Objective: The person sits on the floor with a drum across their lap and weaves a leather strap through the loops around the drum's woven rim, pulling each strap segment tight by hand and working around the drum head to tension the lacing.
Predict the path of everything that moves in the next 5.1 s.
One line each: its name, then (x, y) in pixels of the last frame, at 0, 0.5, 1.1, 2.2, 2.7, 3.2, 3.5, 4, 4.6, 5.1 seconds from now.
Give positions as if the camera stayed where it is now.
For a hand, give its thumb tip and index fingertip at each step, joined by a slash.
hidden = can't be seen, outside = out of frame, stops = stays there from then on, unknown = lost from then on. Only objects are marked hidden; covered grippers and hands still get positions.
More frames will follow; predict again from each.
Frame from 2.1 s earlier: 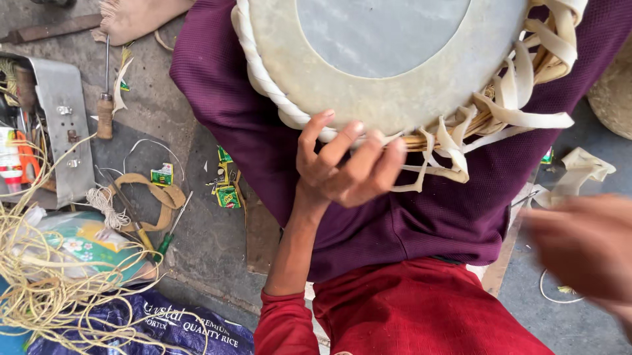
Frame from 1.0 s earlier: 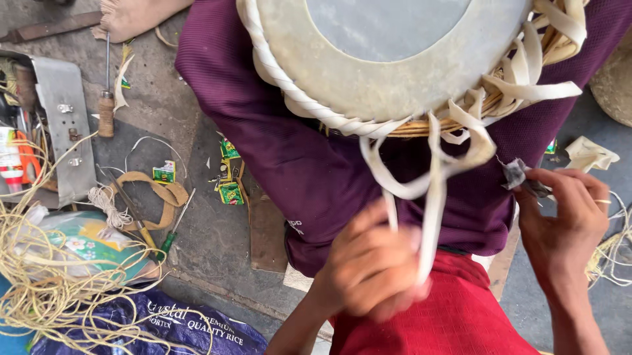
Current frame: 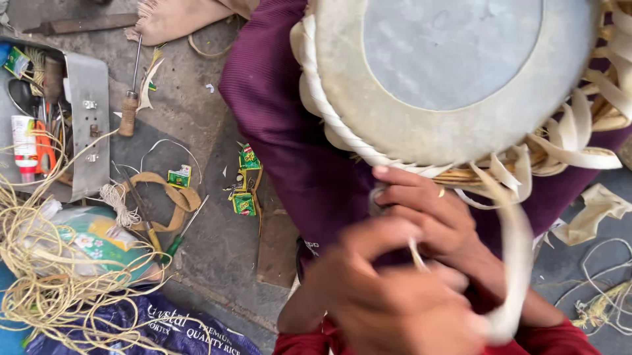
drum with hide head and woven rim: (456, 69) (460, 70) (498, 86) (495, 95) (492, 110) (477, 120) (482, 103) (482, 103) (499, 130) (506, 146)
cream leather lacing strap: (513, 256) (402, 215) (386, 213) (438, 209) (465, 208) (439, 232) (440, 259) (486, 258) (489, 308) (450, 208)
grey metal pliers: (379, 200) hidden hidden hidden hidden hidden (416, 224) (445, 228) (376, 209) (396, 249)
left hand: (409, 257)/(408, 228) (283, 51)/(328, 79) (339, 73)/(357, 103) (356, 150)/(385, 138) (366, 157)/(372, 154) (348, 179)/(364, 161) (400, 209)/(395, 205) (411, 217)/(413, 211) outside/(437, 333) (399, 169)/(405, 160)
right hand: (391, 221)/(397, 210) (323, 201)/(321, 203) (444, 198)/(441, 238) (447, 221)/(436, 246) (465, 220)/(459, 258) (446, 257)/(423, 268) (409, 234)/(425, 239) (458, 216)/(463, 214) (385, 232)/(387, 226) (452, 237)/(428, 251)

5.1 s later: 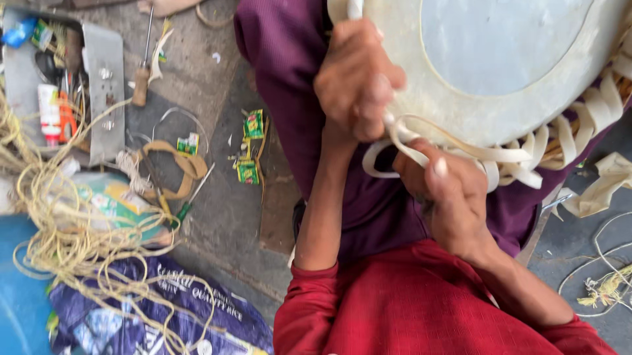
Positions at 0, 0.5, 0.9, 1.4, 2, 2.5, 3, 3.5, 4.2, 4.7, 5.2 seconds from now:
drum with hide head and woven rim: (489, 64) (474, 88) (475, 60) (472, 64) (476, 51) (474, 52) (490, 77) (489, 99) (471, 88) (463, 84) (472, 89)
cream leather lacing strap: (434, 140) (398, 222) (487, 232) (425, 252) (443, 240) (466, 192) (460, 148) (480, 173) (500, 236) (414, 68) (406, 190)
grey metal pliers: (382, 188) (402, 229) (418, 261) (462, 235) (363, 144) (381, 165) (399, 186) (417, 207) (447, 234) (470, 233) (493, 233)
left hand: (375, 86)/(388, 89) (334, 51)/(353, 55) (417, 181)/(406, 166) (372, 240)/(357, 237) (406, 311)/(411, 309) (341, 118)/(380, 96) (345, 80)/(368, 95) (349, 83)/(364, 98) (392, 157)/(402, 156) (368, 108)/(371, 115) (415, 146)/(395, 132)
right hand: (435, 168)/(413, 190) (461, 239)/(449, 254) (433, 266)/(434, 255) (466, 256)/(455, 223) (373, 176)/(369, 162) (374, 166)/(367, 176) (432, 165)/(420, 201) (469, 176)/(464, 214) (449, 219)/(450, 210) (578, 184)/(605, 155) (480, 198)/(498, 185)

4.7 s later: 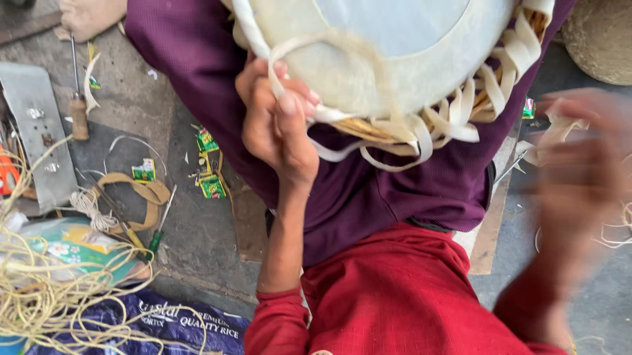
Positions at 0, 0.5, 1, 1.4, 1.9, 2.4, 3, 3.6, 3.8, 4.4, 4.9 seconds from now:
drum with hide head and woven rim: (387, 51) (398, 55) (391, 62) (388, 64) (389, 53) (390, 56) (391, 61) (372, 16) outside outside outside
cream leather lacing strap: (341, 44) (362, 171) (386, 153) (381, 159) (404, 161) (409, 162) (329, 202) (418, 125) (431, 104) (416, 144) (398, 159)
grey metal pliers: (435, 201) (457, 196) (469, 181) (459, 181) (450, 181) (444, 180) (431, 183) hidden hidden hidden hidden
left hand: (302, 95)/(311, 102) (361, 125)/(340, 115) (380, 151)/(374, 131) (371, 136)/(374, 131) (387, 148)/(385, 135) (377, 144)/(389, 137) (220, 187)/(234, 172) (375, 107)/(365, 93) (394, 81)/(381, 69) (371, 137)/(355, 125) (370, 135)/(349, 126)
right hand: (525, 132)/(542, 99) (439, 165)/(453, 148) (443, 149)/(478, 141) (440, 149)/(452, 145) (422, 160)/(438, 150) (428, 148)/(441, 148) (406, 155)/(433, 151) (447, 103)/(454, 102) (461, 81)/(450, 81) (433, 133)/(434, 139) (412, 163)/(404, 152)

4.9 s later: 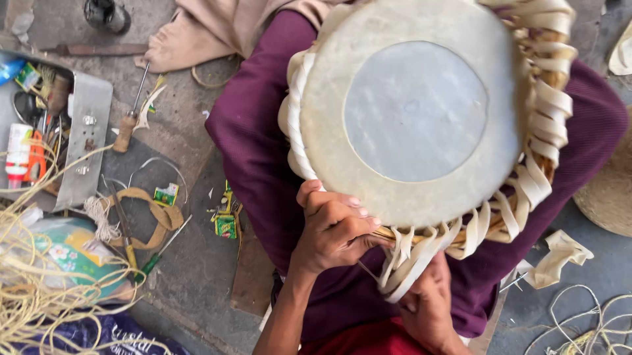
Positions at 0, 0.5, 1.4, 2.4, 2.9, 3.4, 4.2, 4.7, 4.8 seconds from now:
drum with hide head and woven rim: (417, 113) (427, 132) (400, 188) (400, 188) (400, 188) (398, 181) (394, 173) stops
cream leather lacing strap: (410, 264) (456, 290) (413, 270) (450, 284) (474, 294) (450, 271) (479, 296) (501, 291) (493, 322)
grey metal pliers: hidden hidden (485, 287) (498, 304) (456, 335) (438, 329) (501, 280) stops
left hand: (389, 237)/(373, 227) (373, 222)/(374, 225) (364, 278)/(354, 274) (366, 293)/(360, 288) (309, 271)/(315, 269) (334, 223)/(339, 231) outside/(507, 350) outside (472, 325)/(467, 310)
right hand: (421, 268)/(414, 254) (501, 314)/(498, 305) (505, 319)/(501, 325) (515, 338)/(495, 328) outside/(455, 347) (441, 334)/(437, 298) (511, 279)/(511, 272) (503, 321)/(497, 302) (508, 319)/(500, 297)

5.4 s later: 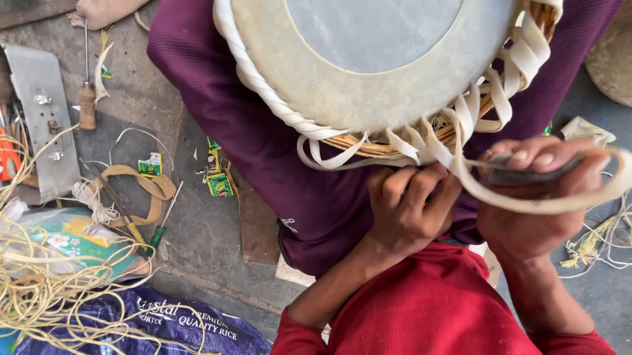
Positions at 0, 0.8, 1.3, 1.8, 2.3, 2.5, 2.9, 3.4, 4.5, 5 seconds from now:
drum with hide head and woven rim: (377, 57) (380, 45) (391, 44) (394, 30) (387, 38) (389, 48) (389, 48) (389, 48) (413, 25) (418, 29)
cream leather lacing strap: (538, 202) (514, 197) (542, 202) (538, 133) (535, 162) (416, 152) (400, 218) (430, 193) (415, 85) (449, 94)
grey metal pliers: (523, 173) hidden hidden (590, 127) (581, 154) (529, 182) (454, 223) hidden hidden hidden
left hand: (452, 187)/(454, 182) (337, 139)/(318, 113) (357, 144)/(334, 129) (385, 160)/(345, 134) (390, 163)/(351, 151) (439, 180)/(425, 164) (420, 333)/(393, 288) (451, 301)/(414, 265) (280, 109)/(314, 120) (297, 114)/(320, 120)
right hand: (608, 166)/(547, 176) (533, 207)/(528, 217) (553, 194)/(543, 198) (538, 151)/(525, 150) (548, 177)/(541, 158) (560, 212)/(559, 191) (478, 232)/(460, 211) (354, 198)/(330, 171) (412, 161)/(411, 185) (451, 181)/(431, 206)

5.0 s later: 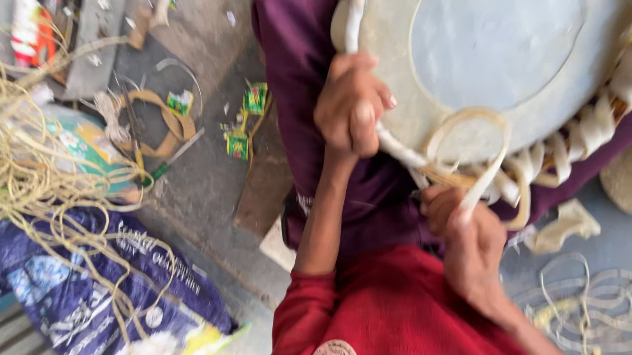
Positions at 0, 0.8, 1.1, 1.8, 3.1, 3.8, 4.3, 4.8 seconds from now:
drum with hide head and woven rim: (489, 74) (471, 61) (471, 61) (472, 65) (524, 48) (517, 95) (507, 80) (505, 64)
cream leather lacing strap: (489, 138) (397, 221) (392, 212) (446, 219) (448, 89) (474, 129) (472, 118) (568, 187)
grey metal pliers: hidden (509, 188) (422, 222) hidden hidden hidden hidden (434, 169)
left hand: (363, 105)/(373, 118) (397, 182)/(384, 169) (359, 236)/(356, 224) (405, 273)/(414, 235) (393, 50)/(402, 69) (388, 65)/(395, 79) (365, 101)/(375, 91) (414, 136)/(416, 135)
right hand: (469, 210)/(439, 228) (496, 190)/(497, 185) (414, 222)/(416, 207) (381, 184)/(369, 169) (450, 143)/(428, 179) (483, 170)/(466, 210) (465, 175)/(429, 199) (436, 182)/(461, 171)

